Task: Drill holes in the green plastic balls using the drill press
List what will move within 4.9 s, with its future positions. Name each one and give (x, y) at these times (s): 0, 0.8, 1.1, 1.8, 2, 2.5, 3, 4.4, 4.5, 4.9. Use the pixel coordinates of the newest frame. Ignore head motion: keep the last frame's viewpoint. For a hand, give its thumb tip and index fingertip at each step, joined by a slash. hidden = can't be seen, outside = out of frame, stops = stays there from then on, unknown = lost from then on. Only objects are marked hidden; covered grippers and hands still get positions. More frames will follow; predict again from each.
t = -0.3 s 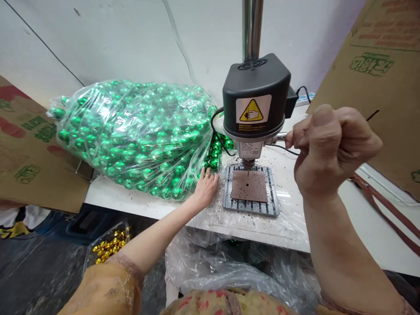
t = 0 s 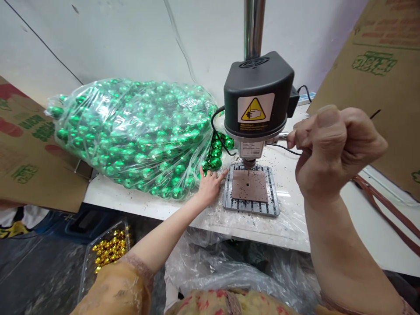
shiny green plastic ball: hidden hidden hidden hidden hidden (203, 176) (220, 177) (246, 175) (248, 176) (250, 178)
left hand: (217, 179)/(226, 170) (205, 181)/(207, 172) (207, 177)/(213, 163) (213, 179)/(222, 173) (212, 181)/(220, 176) (207, 178)/(211, 174) (214, 166)/(216, 168) (250, 182)/(242, 167) (251, 183)/(244, 168) (256, 183)/(245, 171)
right hand: (324, 111)/(305, 150) (325, 116)/(309, 154) (324, 116)/(307, 153) (325, 119)/(311, 157) (321, 120)/(312, 157) (319, 121)/(314, 157) (321, 120)/(313, 159) (325, 124)/(312, 156) stops

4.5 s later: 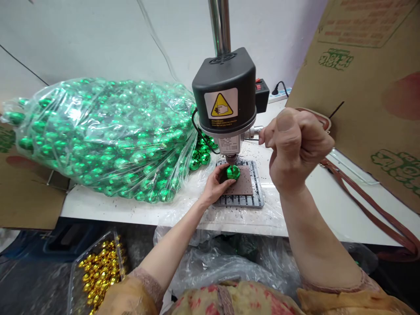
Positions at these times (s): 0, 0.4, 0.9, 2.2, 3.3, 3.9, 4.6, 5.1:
shiny green plastic ball: (233, 172) (235, 174) (234, 176) (235, 176) (235, 247) hidden hidden hidden
shiny green plastic ball: hidden hidden hidden hidden (200, 164) (204, 156) (225, 172) (234, 175)
left hand: (236, 179)/(229, 165) (241, 178)/(231, 168) (241, 182)/(232, 170) (241, 183)/(232, 169) (236, 266)/(247, 259) (204, 163)/(207, 152) (228, 175)/(224, 164) (237, 181)/(230, 166)
right hand: (282, 117)/(281, 149) (283, 116)/(282, 151) (276, 76)/(283, 123) (271, 147)/(282, 171) (277, 88)/(291, 130) (278, 98)/(283, 139) (280, 99)/(284, 141) (281, 100)/(280, 141)

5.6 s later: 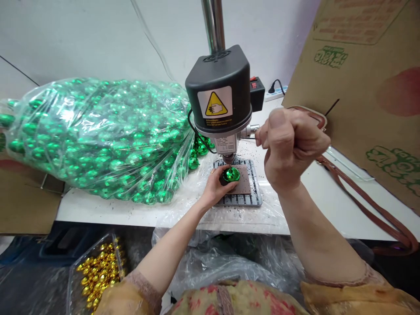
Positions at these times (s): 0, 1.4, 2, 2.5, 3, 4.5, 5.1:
shiny green plastic ball: (232, 175) (231, 176) (214, 185) (217, 257) hidden hidden hidden
shiny green plastic ball: hidden hidden hidden hidden (194, 155) (229, 171) (232, 175)
left hand: (237, 182)/(231, 167) (237, 182)/(230, 167) (228, 185)/(220, 175) (231, 258)/(241, 249) (200, 160)/(198, 157) (232, 175)/(224, 166) (238, 181)/(229, 169)
right hand: (273, 111)/(277, 149) (266, 127)/(279, 162) (270, 74)/(281, 120) (273, 74)/(284, 121) (276, 78)/(280, 126) (273, 88)/(279, 131) (274, 87)/(276, 134)

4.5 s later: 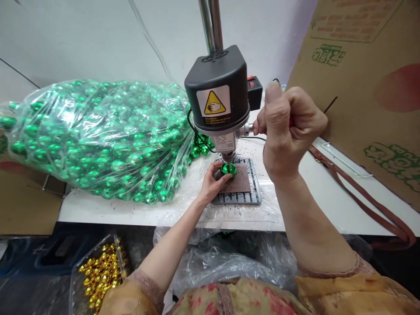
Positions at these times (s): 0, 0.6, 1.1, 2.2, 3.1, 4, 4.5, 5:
shiny green plastic ball: (229, 170) (232, 173) (232, 174) (233, 174) (224, 235) hidden hidden hidden
shiny green plastic ball: hidden hidden hidden hidden hidden (201, 163) (223, 171) (231, 173)
left hand: (232, 173)/(224, 165) (237, 180)/(229, 168) (237, 180)/(229, 167) (238, 180)/(228, 168) (211, 199)/(217, 194) (200, 160)/(198, 154) (227, 172)/(221, 163) (236, 180)/(228, 166)
right hand: (268, 86)/(276, 128) (269, 85)/(273, 131) (271, 125)/(277, 157) (262, 151)/(274, 173) (272, 91)/(277, 134) (272, 99)/(270, 135) (272, 93)/(272, 137) (274, 94)/(272, 136)

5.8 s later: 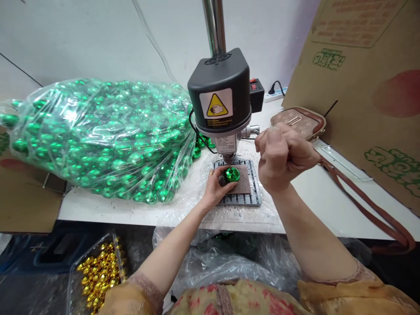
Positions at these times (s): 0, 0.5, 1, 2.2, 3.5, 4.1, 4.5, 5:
shiny green plastic ball: hidden hidden hidden (193, 148) (229, 173) (232, 175) stops
left hand: (237, 181)/(229, 168) (237, 182)/(229, 168) (238, 182)/(228, 168) (206, 151)/(202, 151) (233, 177)/(226, 165) (237, 181)/(229, 168) stops
right hand: (271, 131)/(280, 161) (267, 144)/(276, 168) (272, 114)/(272, 152) (271, 101)/(275, 140) (274, 103)/(276, 139) (274, 124)/(277, 156) (269, 137)/(276, 164) (266, 147)/(275, 170)

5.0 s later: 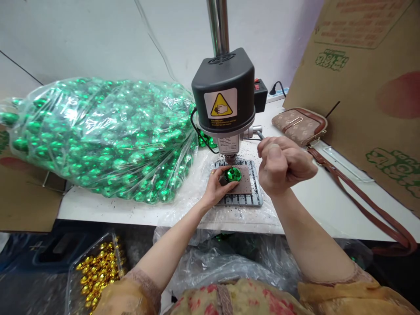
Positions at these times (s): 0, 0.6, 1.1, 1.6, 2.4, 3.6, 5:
shiny green plastic ball: (234, 175) (234, 175) (235, 249) hidden hidden hidden hidden
shiny green plastic ball: hidden hidden hidden (202, 142) (200, 158) (231, 173) (233, 175)
left hand: (238, 181)/(231, 168) (238, 181)/(231, 168) (239, 270)/(246, 255) (202, 157)/(208, 153) (200, 154)/(201, 152) (234, 179)/(228, 164) (239, 181)/(230, 169)
right hand: (270, 147)/(278, 171) (275, 119)/(278, 155) (279, 90)/(284, 131) (282, 95)/(281, 137) (278, 102)/(279, 144) (281, 105)/(281, 143) (277, 128)/(282, 160)

